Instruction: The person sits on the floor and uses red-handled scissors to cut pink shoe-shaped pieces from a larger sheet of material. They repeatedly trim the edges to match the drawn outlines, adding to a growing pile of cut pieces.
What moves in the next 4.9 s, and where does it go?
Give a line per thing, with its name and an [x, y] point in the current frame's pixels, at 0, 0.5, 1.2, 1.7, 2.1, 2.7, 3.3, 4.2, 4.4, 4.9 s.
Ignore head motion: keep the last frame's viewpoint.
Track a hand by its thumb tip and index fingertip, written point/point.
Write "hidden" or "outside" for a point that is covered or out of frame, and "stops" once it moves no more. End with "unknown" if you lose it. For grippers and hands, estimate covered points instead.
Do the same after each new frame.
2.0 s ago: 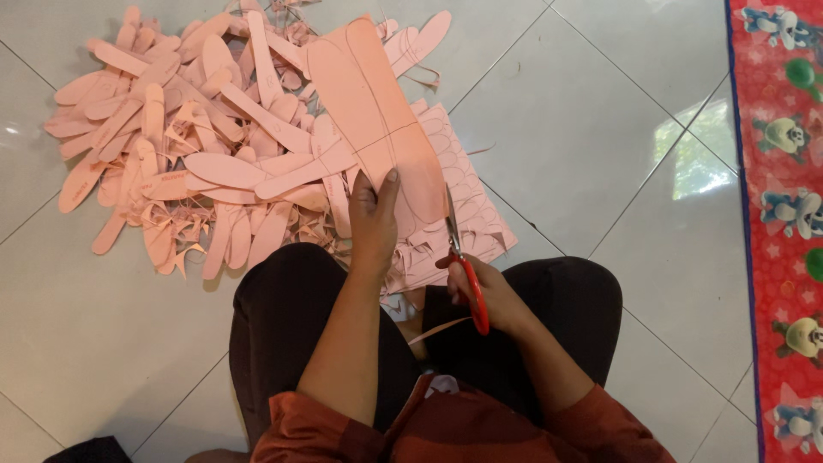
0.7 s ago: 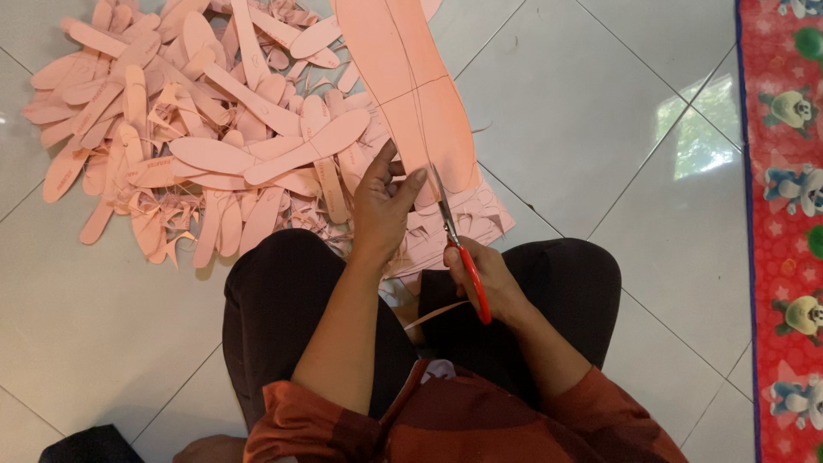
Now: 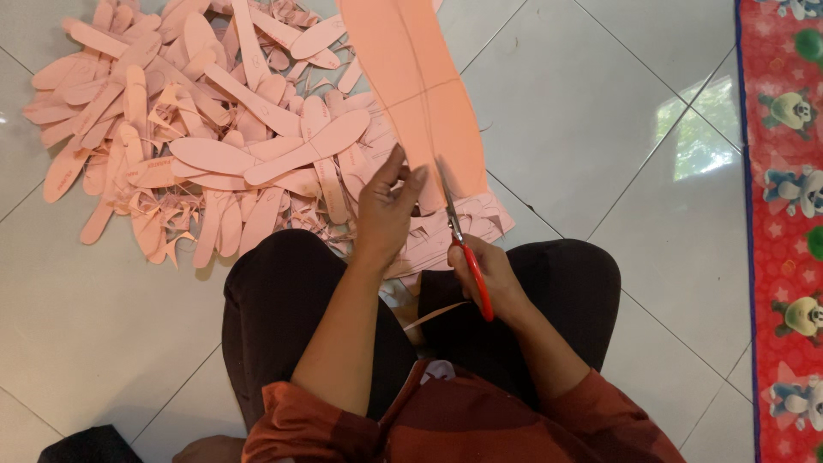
pink sheet piece with shoe outline: [420, 95] [429, 100] [434, 102] [445, 112] [442, 112] [429, 124] [438, 130] [437, 133] [437, 132] [424, 134]
left hand: [425, 171]/[411, 140] [432, 177]/[418, 150] [435, 183]/[424, 155] [444, 190]/[430, 162] [443, 191]/[427, 166] [427, 180]/[418, 153] [436, 185]/[433, 163] [437, 186]/[435, 165] [435, 185]/[434, 162] [420, 178]/[416, 157]

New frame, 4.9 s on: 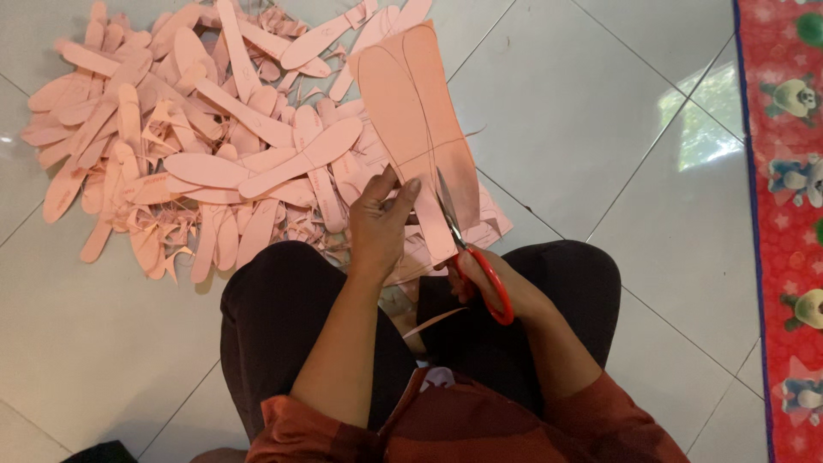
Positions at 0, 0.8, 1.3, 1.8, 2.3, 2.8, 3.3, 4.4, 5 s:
red-handled scissors: [464, 250] [471, 246] [470, 242] [478, 238] [477, 240] [466, 250] [471, 243] [473, 243] [478, 238]
pink sheet piece with shoe outline: [418, 139] [438, 151] [433, 148] [450, 157] [451, 155] [419, 167] [426, 181] [433, 182] [443, 197]
left hand: [416, 184]/[410, 162] [435, 194]/[438, 183] [433, 190]/[437, 178] [448, 201]/[455, 189] [448, 201]/[455, 189] [421, 183]/[427, 178] [437, 186]/[407, 157] [439, 188]/[424, 167] [436, 187]/[435, 170]
right hand: [462, 252]/[459, 283] [462, 243]/[462, 275] [461, 244]/[459, 271] [474, 238]/[461, 250] [470, 237]/[455, 265] [456, 252]/[458, 272] [461, 244]/[461, 252] [462, 239]/[472, 269] [470, 235]/[468, 251]

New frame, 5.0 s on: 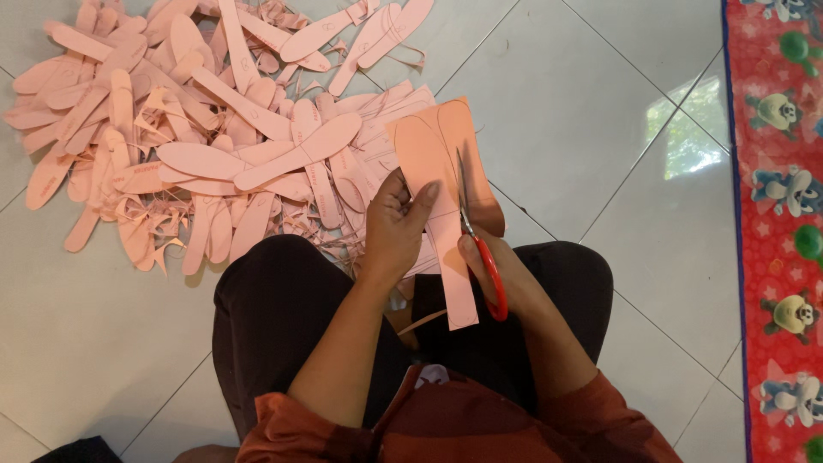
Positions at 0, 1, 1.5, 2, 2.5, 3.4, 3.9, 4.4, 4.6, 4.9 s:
red-handled scissors: [473, 238] [480, 238] [486, 233] [464, 239] [453, 245] [451, 245] [455, 244] [463, 240] [468, 237] [470, 236]
pink sheet piece with shoe outline: [440, 195] [445, 208] [447, 214] [433, 215] [430, 216] [426, 226] [422, 230] [422, 240] [422, 246] [423, 248]
left hand: [434, 185]/[433, 169] [444, 193]/[442, 174] [447, 197]/[448, 178] [425, 178]/[428, 172] [430, 181]/[427, 175] [426, 189]/[422, 181] [424, 189]/[421, 180] [433, 198]/[429, 184] [440, 206]/[439, 190] [441, 206]/[441, 191]
right hand: [465, 235]/[462, 250] [473, 231]/[470, 270] [476, 225]/[470, 260] [457, 238]/[452, 264] [439, 269]/[436, 256] [441, 248]/[434, 270] [448, 250]/[446, 278] [456, 243]/[448, 271] [463, 239]/[454, 263] [465, 243]/[453, 260]

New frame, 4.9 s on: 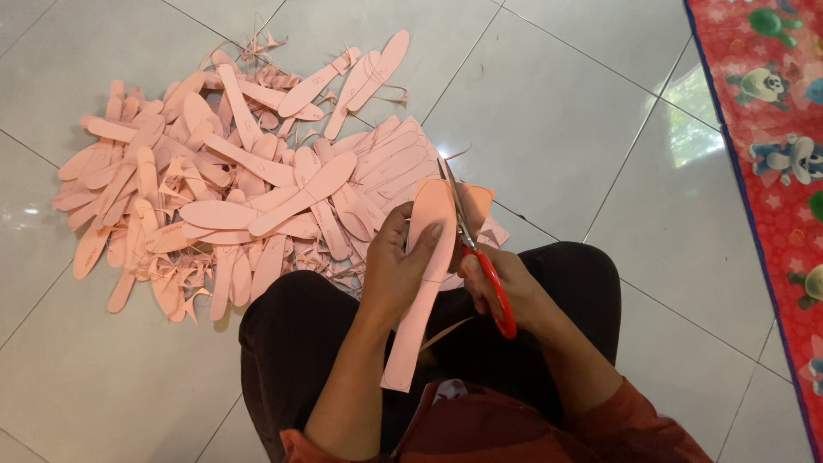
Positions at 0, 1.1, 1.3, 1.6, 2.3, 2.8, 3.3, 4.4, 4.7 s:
red-handled scissors: [473, 250] [479, 237] [484, 234] [487, 235] [475, 253] [471, 255] [473, 257] [472, 266] [473, 267]
pink sheet piece with shoe outline: [428, 266] [403, 244] [403, 246] [402, 246] [363, 222] [365, 236] [361, 226] [351, 199] [349, 189]
left hand: [439, 224]/[438, 211] [433, 230]/[441, 223] [439, 227]/[454, 223] [440, 228]/[454, 223] [404, 212]/[406, 207] [426, 223]/[429, 214] [418, 216]/[419, 208] [433, 213]/[434, 210] [428, 211]/[430, 211]
right hand: [469, 256]/[461, 275] [475, 236]/[455, 262] [479, 231]/[455, 253] [487, 232]/[457, 250] [466, 259]/[455, 278] [469, 259]/[444, 261] [466, 260]/[451, 280] [464, 275]/[456, 288] [468, 276]/[466, 294]

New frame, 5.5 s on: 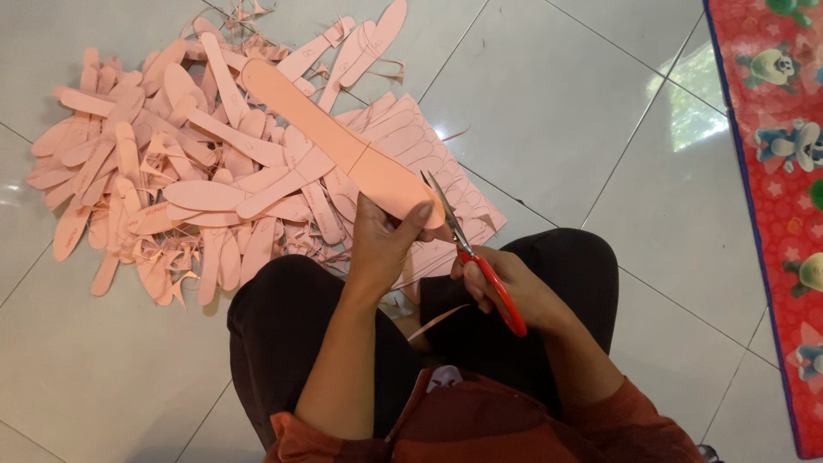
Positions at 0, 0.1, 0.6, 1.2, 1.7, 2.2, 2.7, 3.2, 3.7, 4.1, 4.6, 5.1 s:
red-handled scissors: [471, 255] [470, 255] [468, 256] [469, 251] [469, 253] [470, 254] [471, 255] [473, 254] [480, 249] [478, 244] [485, 245] [478, 254]
pink sheet piece with shoe outline: [351, 154] [352, 153] [352, 147] [363, 143] [397, 150] [395, 150] [396, 150] [395, 149] [421, 158] [425, 165] [434, 173] [429, 201]
left hand: [428, 203]/[407, 188] [428, 203]/[408, 187] [411, 188]/[385, 168] [419, 194]/[398, 168] [418, 194]/[420, 186] [417, 193]/[420, 183] [418, 193]/[419, 179] [416, 192]/[403, 167] [439, 203]/[425, 172] [441, 208]/[427, 178] [446, 210]/[437, 185] [428, 197]/[416, 176]
right hand: [465, 262]/[458, 279] [464, 262]/[459, 283] [458, 266]/[468, 286] [461, 263]/[470, 283] [462, 262]/[452, 270] [463, 268]/[466, 276] [464, 259]/[468, 285] [463, 257]/[471, 283] [469, 259]/[466, 257] [471, 256]/[464, 249] [472, 256]/[471, 256] [462, 257]/[452, 241]

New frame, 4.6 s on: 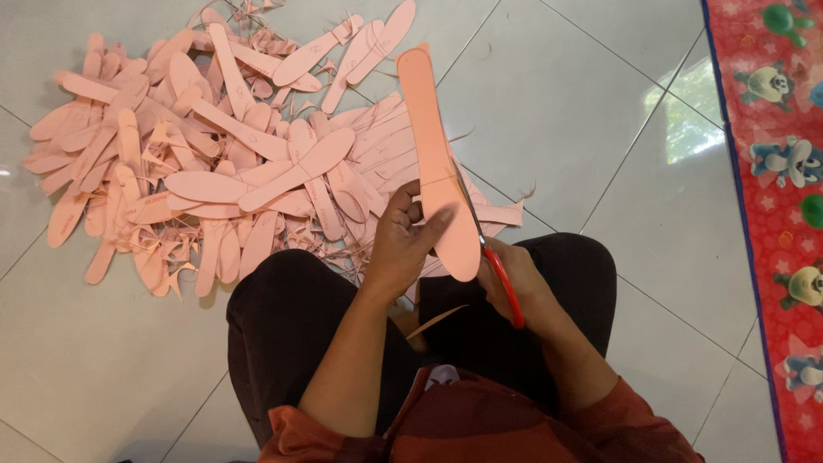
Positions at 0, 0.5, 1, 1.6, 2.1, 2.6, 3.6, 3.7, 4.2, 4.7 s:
red-handled scissors: [485, 247] [477, 255] [473, 255] [468, 247] [472, 245] [455, 221] [449, 207] [448, 205] [462, 222] [464, 230]
pink sheet piece with shoe outline: [437, 174] [431, 201] [425, 196] [426, 200] [434, 205] [442, 239] [450, 257] [451, 259] [442, 278] [442, 288]
left hand: [448, 210]/[439, 186] [431, 197]/[419, 176] [425, 197]/[416, 175] [426, 197]/[418, 176] [433, 204]/[425, 185] [424, 194]/[415, 177] [424, 195]/[410, 171] [423, 195]/[411, 173] [424, 199]/[418, 176] [434, 205]/[430, 181]
right hand: [472, 257]/[470, 257] [462, 258]/[452, 242] [453, 264]/[454, 256] [444, 243]/[434, 231] [456, 237]/[440, 237] [446, 258]/[440, 233] [438, 262]/[436, 221] [441, 260]/[436, 223] [450, 237]/[444, 232] [446, 250]/[443, 223]

